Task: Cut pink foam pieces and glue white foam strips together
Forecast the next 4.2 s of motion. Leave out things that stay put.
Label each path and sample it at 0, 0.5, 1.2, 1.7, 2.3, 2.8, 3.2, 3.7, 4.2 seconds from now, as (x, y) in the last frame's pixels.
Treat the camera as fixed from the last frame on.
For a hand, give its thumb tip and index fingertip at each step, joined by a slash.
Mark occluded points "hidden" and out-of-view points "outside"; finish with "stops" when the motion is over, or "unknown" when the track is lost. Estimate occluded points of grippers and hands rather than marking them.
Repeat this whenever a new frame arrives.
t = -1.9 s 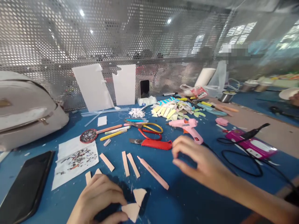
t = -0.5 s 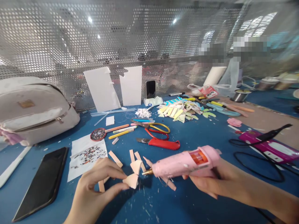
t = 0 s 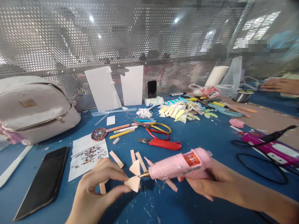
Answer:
pink hot glue gun: (185, 164) (184, 165) (185, 164) (185, 164) (187, 163) (192, 149) (206, 125) (203, 131) (202, 131)
right hand: (186, 181)/(183, 183) (187, 180)/(187, 186) (190, 182)/(204, 196) (191, 181)/(205, 197) (191, 179)/(201, 192) (191, 161)/(189, 167) (203, 132)/(208, 140) (202, 138)/(200, 133) (169, 165)/(156, 155)

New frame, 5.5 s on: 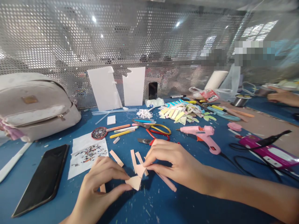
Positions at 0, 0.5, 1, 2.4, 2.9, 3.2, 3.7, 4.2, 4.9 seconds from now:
bow-shaped pink foam piece: (138, 177) (137, 177) (137, 177) (137, 177) (137, 178) (136, 175) (124, 160) (125, 160) (134, 174)
pink pen-shaped tool: (163, 177) (163, 177) (163, 177) (163, 177) (163, 177) (163, 177) (163, 177) (163, 177) (160, 157)
left hand: (134, 184)/(129, 182) (134, 184)/(129, 182) (132, 184)/(128, 181) (132, 184)/(129, 182) (133, 184)/(129, 182) (128, 179)/(127, 182) (115, 166)/(121, 179) (116, 168)/(122, 180) (127, 178)/(125, 176)
right hand: (146, 167)/(146, 171) (148, 167)/(148, 174) (148, 167)/(149, 175) (148, 168)/(148, 175) (148, 170)/(146, 173) (148, 168)/(146, 167) (155, 159)/(155, 163) (162, 152)/(167, 163) (166, 162)/(157, 164)

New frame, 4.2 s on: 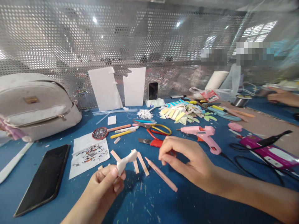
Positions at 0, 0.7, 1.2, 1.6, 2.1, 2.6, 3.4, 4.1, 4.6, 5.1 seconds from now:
bow-shaped pink foam piece: (127, 161) (135, 175) stops
pink pen-shaped tool: (162, 175) (161, 158) (163, 156) (162, 156) (158, 166) (158, 168) (158, 168) (157, 167) (158, 168) (157, 165)
left hand: (117, 168)/(123, 180) (128, 178)/(126, 176) stops
right hand: (164, 152)/(168, 163) (167, 162)/(158, 164) (156, 159)/(158, 157) (159, 156)/(155, 160) (152, 161)/(151, 167) (153, 162)/(152, 169) (152, 163)/(152, 169) (152, 163)/(150, 168) (153, 160)/(152, 168) (152, 157)/(151, 166)

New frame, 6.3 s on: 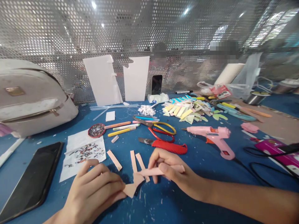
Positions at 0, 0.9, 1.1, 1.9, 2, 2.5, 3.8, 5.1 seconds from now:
right hand: (157, 163)/(154, 173) (158, 157)/(155, 169) (157, 158)/(154, 172) (157, 162)/(156, 175) (157, 162)/(155, 174) (156, 161)/(154, 172) (157, 157)/(156, 172) (160, 150)/(157, 173)

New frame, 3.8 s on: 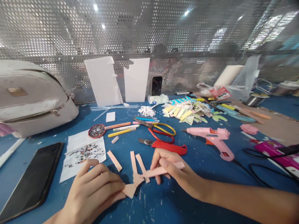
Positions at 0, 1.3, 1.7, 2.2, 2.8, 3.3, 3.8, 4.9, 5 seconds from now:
pink pen-shaped tool: (161, 170) (165, 168) (163, 182) (160, 187) (157, 184) (157, 183) (158, 181) (161, 183) (159, 180)
right hand: (157, 158)/(156, 172) (160, 151)/(157, 174) (161, 168)/(155, 180) (150, 185)/(150, 188) (150, 186)/(148, 188) (150, 180)/(149, 185) (152, 177)/(150, 184) (156, 175)/(152, 184) (155, 175)/(152, 184)

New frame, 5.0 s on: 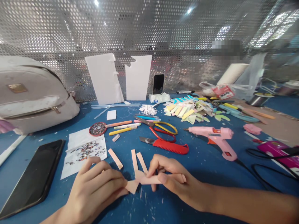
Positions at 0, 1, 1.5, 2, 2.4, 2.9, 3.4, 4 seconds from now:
pink pen-shaped tool: (161, 179) (163, 185) (162, 188) (161, 188) (160, 187) (160, 192) (164, 205) (145, 206)
right hand: (157, 174)/(153, 182) (158, 176)/(154, 185) (154, 181)/(153, 188) (155, 186)/(150, 190) (154, 191)/(149, 190) (155, 197)/(148, 193) outside/(150, 207) (147, 216)/(146, 209)

